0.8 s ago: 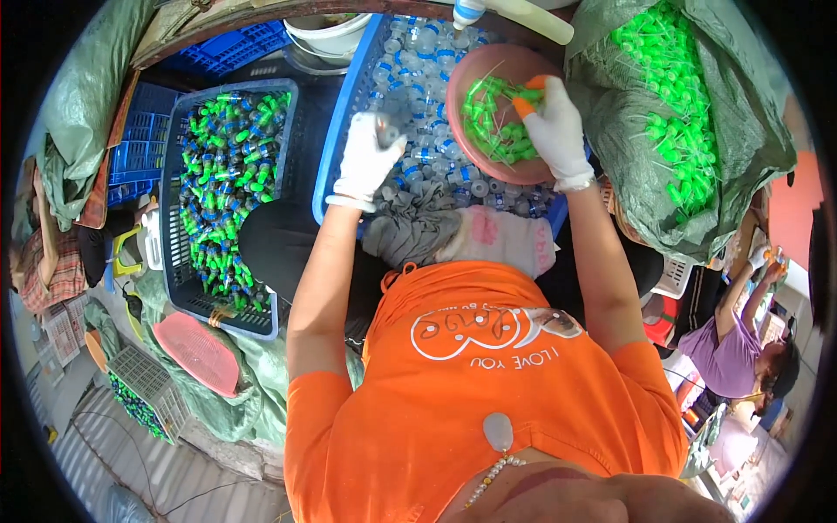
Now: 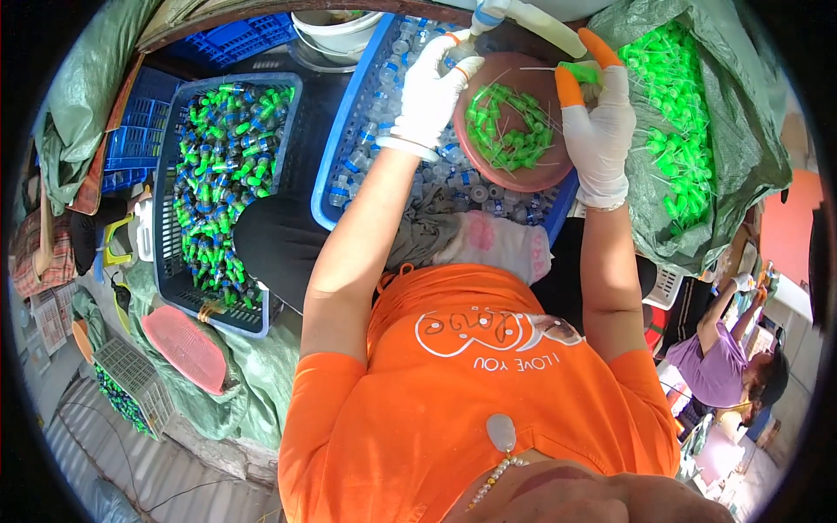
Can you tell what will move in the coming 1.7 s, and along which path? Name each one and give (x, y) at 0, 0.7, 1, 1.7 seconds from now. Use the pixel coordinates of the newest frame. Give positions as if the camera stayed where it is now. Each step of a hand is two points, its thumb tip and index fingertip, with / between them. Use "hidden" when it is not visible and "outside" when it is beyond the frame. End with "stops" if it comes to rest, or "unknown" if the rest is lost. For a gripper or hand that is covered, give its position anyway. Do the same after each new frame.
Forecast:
small clear plastic bottle: (462, 48) (464, 50) (463, 51) (492, 139)
green cap with thin wand: (578, 73) (568, 77) (569, 77) (527, 134)
left hand: (479, 66)/(467, 38) (476, 69)/(463, 38) (473, 71)/(461, 41) (497, 160)/(500, 128)
right hand: (561, 71)/(577, 36) (556, 81)/(559, 52) (552, 80)/(559, 55) (519, 136)/(523, 120)

